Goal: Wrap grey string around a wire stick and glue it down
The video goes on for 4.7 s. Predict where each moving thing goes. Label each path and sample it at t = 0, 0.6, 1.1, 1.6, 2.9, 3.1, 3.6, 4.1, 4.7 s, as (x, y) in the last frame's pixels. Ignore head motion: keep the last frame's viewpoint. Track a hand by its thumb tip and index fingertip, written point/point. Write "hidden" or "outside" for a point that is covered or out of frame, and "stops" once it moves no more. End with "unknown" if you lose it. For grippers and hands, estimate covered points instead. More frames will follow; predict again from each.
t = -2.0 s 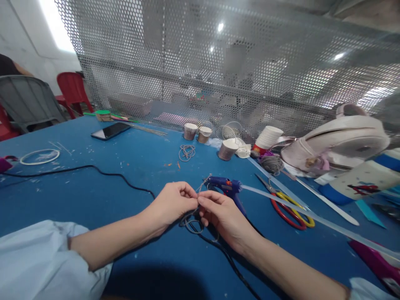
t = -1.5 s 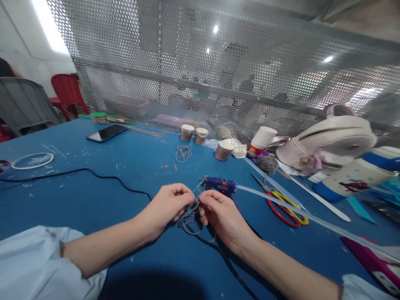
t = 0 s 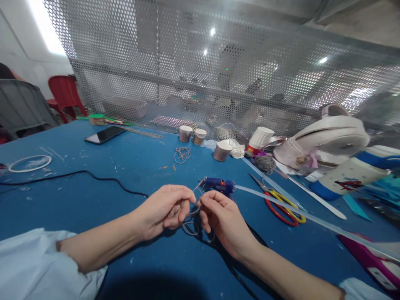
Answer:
left hand: (193, 193)/(195, 202) (197, 193)/(191, 200) (194, 193)/(193, 200) (195, 194)/(191, 201) (199, 199)/(190, 203) (202, 203)/(191, 205) (200, 202)/(191, 202) (199, 196)/(190, 204) (200, 199)/(191, 205)
right hand: (200, 195)/(202, 203) (202, 194)/(205, 202) (204, 194)/(207, 202) (202, 197)/(204, 207) (196, 202)/(199, 212) stops

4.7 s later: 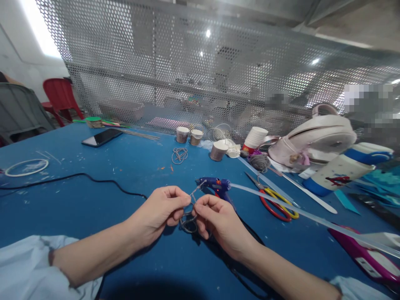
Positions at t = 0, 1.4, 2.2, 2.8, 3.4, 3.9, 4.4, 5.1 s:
blue hot glue gun: (217, 184) (217, 184) (223, 197) (221, 197) (221, 198) stops
thin wire stick wrapped in grey string: (191, 195) (181, 181) (184, 186) (186, 190) stops
left hand: (196, 198)/(187, 204) (181, 186)/(179, 189) (186, 190)/(180, 196) (188, 193)/(182, 197) (187, 193)/(181, 196) (188, 193)/(182, 196) (187, 196)/(181, 197) (186, 197)/(181, 197)
right hand: (194, 203)/(196, 212) (231, 219)/(247, 230) (213, 203)/(215, 215) (211, 203)/(213, 218) (211, 203)/(221, 221) (212, 204)/(222, 223) (212, 202)/(222, 221) (211, 205)/(214, 215)

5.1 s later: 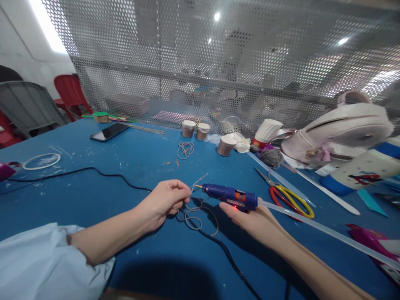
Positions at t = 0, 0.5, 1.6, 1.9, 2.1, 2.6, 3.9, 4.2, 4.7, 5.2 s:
right hand: (219, 203)/(221, 212) (219, 206)/(229, 219) (219, 205)/(230, 214) (219, 209)/(223, 214) (219, 204)/(228, 214) (219, 206)/(229, 216) (218, 207)/(232, 221) (217, 209)/(231, 222) (219, 208)/(224, 222) (218, 209)/(231, 222)

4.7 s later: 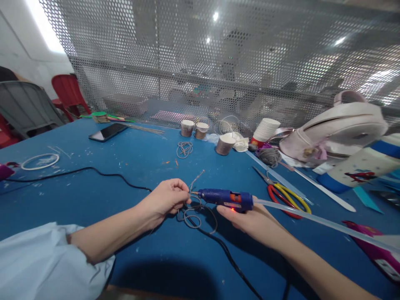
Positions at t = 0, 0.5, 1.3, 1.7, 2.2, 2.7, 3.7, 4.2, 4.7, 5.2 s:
blue hot glue gun: (227, 199) (229, 200) (230, 193) (230, 194) (228, 176) (214, 165) stops
thin wire stick wrapped in grey string: (191, 187) (191, 187) (191, 186) (191, 186) (189, 185) (187, 184) (187, 168) stops
grey string: (195, 217) (195, 216) (195, 217) (195, 217) (194, 217) (193, 210) (186, 193) (186, 197) (184, 195) (184, 194)
left hand: (190, 198)/(187, 191) (190, 199)/(187, 191) (191, 199)/(187, 191) (190, 199)/(187, 192) (191, 196)/(185, 189) (189, 192)/(182, 187) (191, 174)/(182, 176) (190, 176)/(185, 179) (188, 177)/(188, 180) (189, 172)/(187, 178)
right hand: (217, 206)/(222, 220) (217, 207)/(229, 220) (218, 199)/(234, 217) (217, 201)/(234, 218) (218, 179)/(218, 191) (210, 169)/(208, 170) (188, 173)/(185, 179) (188, 175)/(189, 181) (192, 176)/(194, 179) (193, 175)/(194, 176)

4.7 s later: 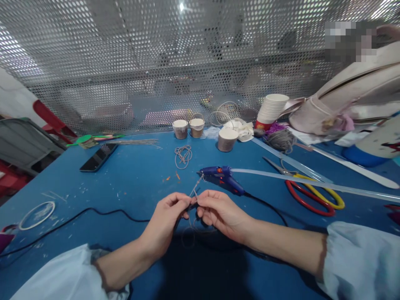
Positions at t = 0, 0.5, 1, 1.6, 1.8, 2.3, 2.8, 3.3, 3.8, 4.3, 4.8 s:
grey string: (191, 227) (191, 227) (192, 227) (191, 227) (190, 227) (191, 227) (190, 228) (191, 228) (196, 227) (206, 233) (205, 230)
left hand: (192, 200)/(192, 203) (192, 197)/(190, 203) (192, 198)/(191, 204) (194, 201)/(189, 209) (194, 200)/(188, 209) (194, 201)/(186, 210) (193, 200)/(190, 208) (192, 199)/(188, 206) (190, 196)/(186, 199) stops
right hand: (196, 201)/(199, 202) (196, 201)/(198, 199) (196, 201)/(198, 202) (195, 202)/(199, 204) (194, 202)/(198, 205) (194, 204)/(198, 206) (195, 205)/(199, 206) (195, 203)/(198, 206) (191, 208)/(197, 215) (232, 189)/(246, 199) (220, 183)/(218, 187)

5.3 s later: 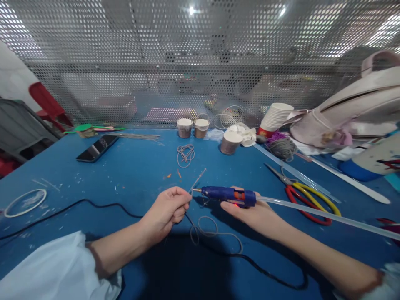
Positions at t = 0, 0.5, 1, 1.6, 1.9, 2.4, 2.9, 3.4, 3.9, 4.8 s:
blue hot glue gun: (231, 196) (230, 195) (230, 197) (229, 195) (230, 195) (228, 195) (228, 198) (229, 194) (229, 178) (229, 179)
right hand: (221, 206)/(225, 204) (221, 204)/(224, 204) (220, 206)/(223, 204) (221, 201)/(228, 205) (221, 200)/(227, 202) (220, 204)/(232, 207) (219, 206)/(230, 208) (219, 203)/(231, 206) (220, 185)/(225, 190) (241, 201)/(259, 212)

